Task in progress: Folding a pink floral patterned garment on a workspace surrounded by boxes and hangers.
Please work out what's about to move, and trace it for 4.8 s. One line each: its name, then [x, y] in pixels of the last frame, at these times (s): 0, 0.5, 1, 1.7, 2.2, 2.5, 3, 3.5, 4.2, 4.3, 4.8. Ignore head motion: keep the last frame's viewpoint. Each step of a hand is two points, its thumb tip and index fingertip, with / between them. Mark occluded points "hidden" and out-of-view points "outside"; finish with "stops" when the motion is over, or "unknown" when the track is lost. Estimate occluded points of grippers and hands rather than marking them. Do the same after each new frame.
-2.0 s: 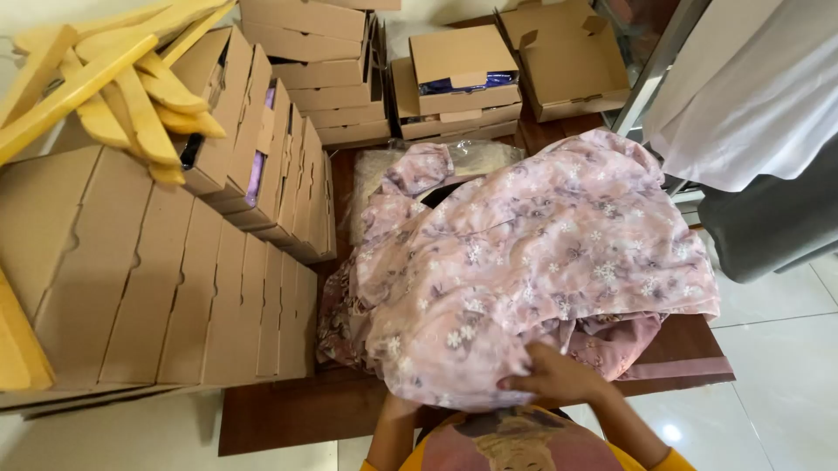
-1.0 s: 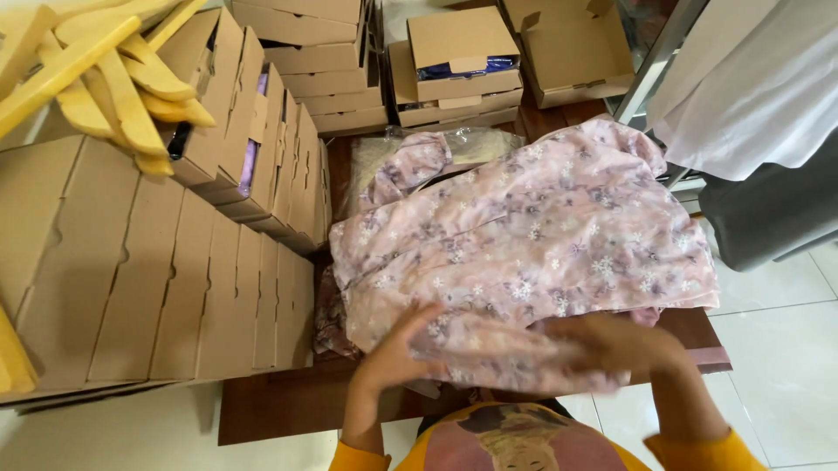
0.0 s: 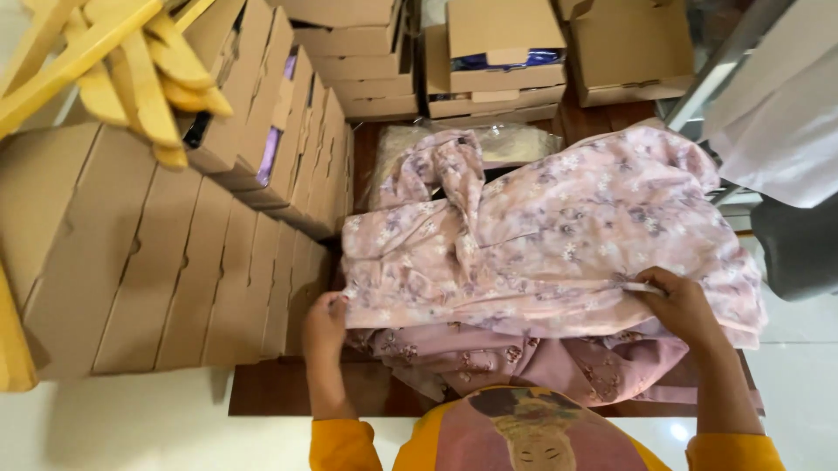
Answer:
light pink floral dress: [543, 242] [542, 236] [599, 229] [708, 209] [614, 224] [596, 223] [560, 235] [565, 233] [568, 234] [566, 242] [557, 248]
left hand: [344, 299]/[337, 289] [554, 304]/[558, 267] [523, 303]/[517, 301] [492, 268]/[497, 262] [503, 249]/[500, 245] [508, 246]/[498, 219] [555, 298]/[560, 277] [542, 309]/[559, 297] [419, 314]/[390, 283] [414, 317]/[389, 288] [397, 310]/[385, 301]
right hand: [636, 292]/[638, 283] [598, 303]/[607, 286] [834, 305]/outside outside outside [756, 226]/[789, 201] [744, 288]/[746, 281] [740, 299]/[735, 259] [724, 296]/[701, 278] [713, 309]/[697, 292] [515, 263]/[532, 257]

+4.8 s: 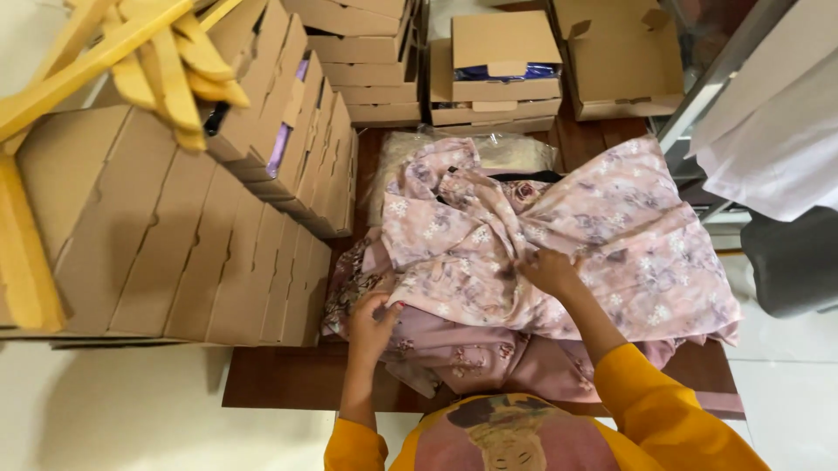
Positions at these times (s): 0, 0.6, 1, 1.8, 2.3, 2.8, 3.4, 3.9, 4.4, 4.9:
light pink floral dress: [557, 251] [514, 264] [513, 263] [504, 265] [538, 270] [562, 269] [564, 256] [560, 266] [587, 260] [615, 286]
left hand: [402, 309]/[390, 299] [390, 370]/[378, 380] [370, 368]/[361, 363] [372, 336]/[363, 328] [422, 319]/[424, 306] [458, 334]/[471, 326] [512, 307]/[496, 274] [538, 241]/[532, 215] [543, 256]/[554, 248] [555, 288]/[558, 289]
right hand: [516, 266]/[532, 261] [483, 279]/[493, 268] [489, 262]/[497, 239] [514, 197]/[502, 192] [626, 254]/[615, 248] [637, 284]/[652, 267] [694, 235]/[683, 223] [588, 204]/[579, 188] [749, 255]/[744, 241] outside

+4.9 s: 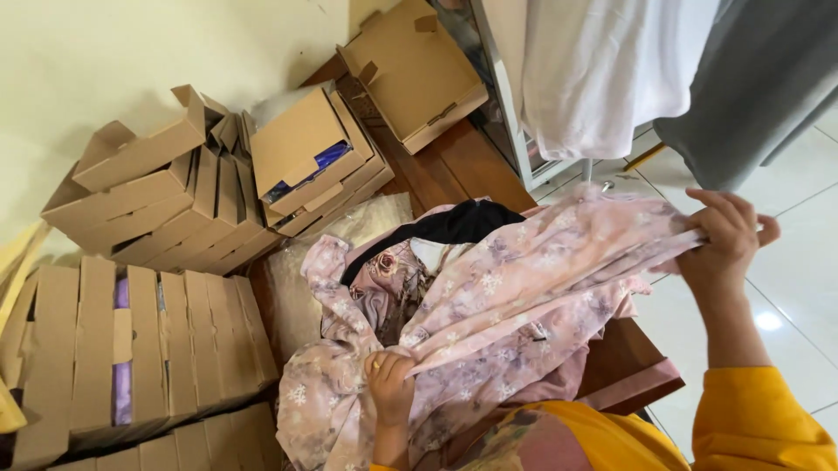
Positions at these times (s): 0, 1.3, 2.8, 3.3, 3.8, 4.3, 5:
light pink floral dress: [458, 327] [464, 346] [456, 335] [448, 341] [435, 370] [365, 413] [394, 406]
left hand: [412, 359]/[412, 362] [455, 409]/[441, 380] [473, 385]/[463, 371] [449, 388]/[443, 365] [304, 424]/[292, 408] outside/[313, 448] [288, 444]/[288, 417]
right hand: [675, 223]/[680, 236] [631, 255]/[643, 260] [501, 317]/[493, 301] [481, 365]/[470, 359] [450, 344]/[457, 327] outside [321, 467]/[318, 446]

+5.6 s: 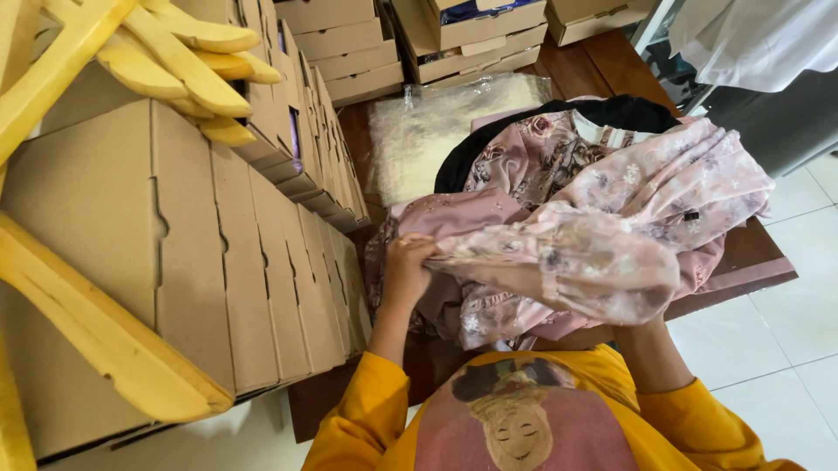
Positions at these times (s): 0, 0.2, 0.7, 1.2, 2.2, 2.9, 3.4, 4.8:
light pink floral dress: [602, 235] [585, 235] [571, 238] [583, 236] [601, 238] [604, 236] [603, 232] [630, 231]
left hand: [434, 264]/[441, 251] [405, 256]/[416, 259] [393, 269]/[407, 259] [524, 300]/[499, 253] [500, 288]/[444, 259] [437, 265]/[423, 252] [426, 242]/[410, 244] [643, 212]/[631, 186]
right hand: [596, 264]/[574, 246] [608, 294]/[581, 269] [610, 253]/[615, 235] [702, 231]/[695, 201] [589, 219]/[588, 192] [579, 207]/[576, 189] [530, 217]/[535, 213] [729, 168]/[719, 150]

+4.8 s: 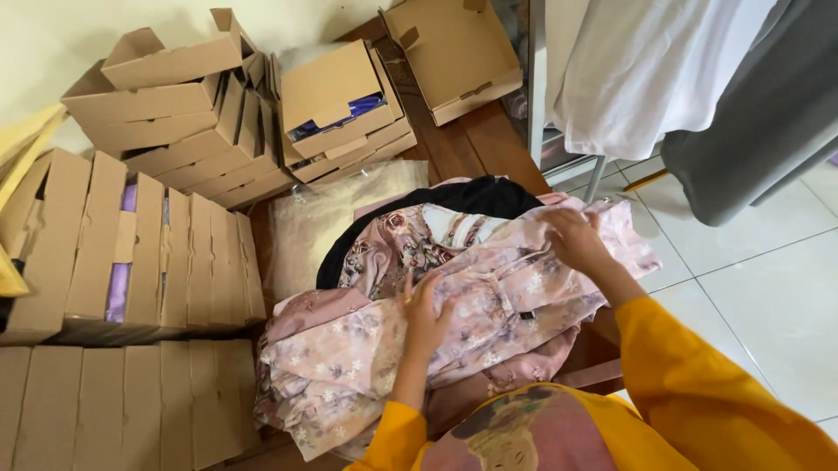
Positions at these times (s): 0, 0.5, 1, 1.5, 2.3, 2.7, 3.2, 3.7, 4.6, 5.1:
light pink floral dress: [452, 314] [440, 323] [435, 318] [441, 311] [444, 297] [443, 302] [443, 302] [454, 296] [421, 296] [377, 339]
left hand: [456, 297]/[444, 272] [472, 280]/[478, 266] [471, 285]/[483, 277] [541, 308]/[545, 259] [538, 313]/[543, 259] [540, 312]/[547, 258] [558, 300]/[560, 244] [558, 309]/[567, 252] [384, 260]/[433, 240] [294, 341]/[334, 314]
right hand: [551, 237]/[537, 221] [564, 243]/[558, 226] [609, 242]/[605, 229] [615, 283]/[609, 297] [627, 208]/[626, 213] [631, 248]/[626, 256] [634, 248]/[598, 252] [628, 228]/[626, 231] [442, 348]/[432, 325] [366, 371]/[347, 328]

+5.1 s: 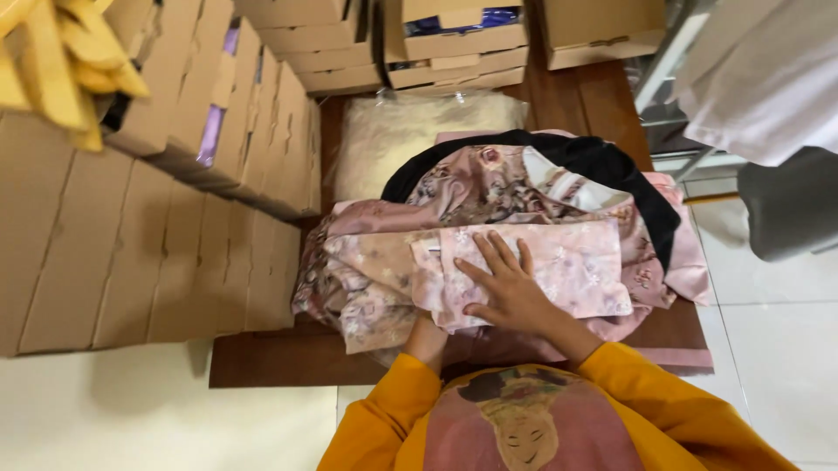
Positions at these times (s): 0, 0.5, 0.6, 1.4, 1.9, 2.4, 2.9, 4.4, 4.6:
light pink floral dress: [478, 277] [451, 292] [450, 296] [457, 298] [459, 290] [457, 289] [460, 287] [385, 295] [383, 296]
left hand: [385, 252]/[426, 238] [337, 295]/[363, 280] [355, 297]/[348, 284] [428, 282]/[407, 253] [428, 273]/[413, 257] [426, 273]/[412, 253] [493, 299]/[487, 266] [353, 291]/[343, 284] [344, 298]/[341, 292]
right hand: [467, 306]/[460, 257] [396, 324]/[390, 283] [401, 321]/[397, 279] [529, 238]/[551, 240] [538, 221]/[552, 216] [521, 271]/[531, 238] [555, 290]/[567, 285] [388, 317]/[381, 294] [411, 290]/[435, 247]

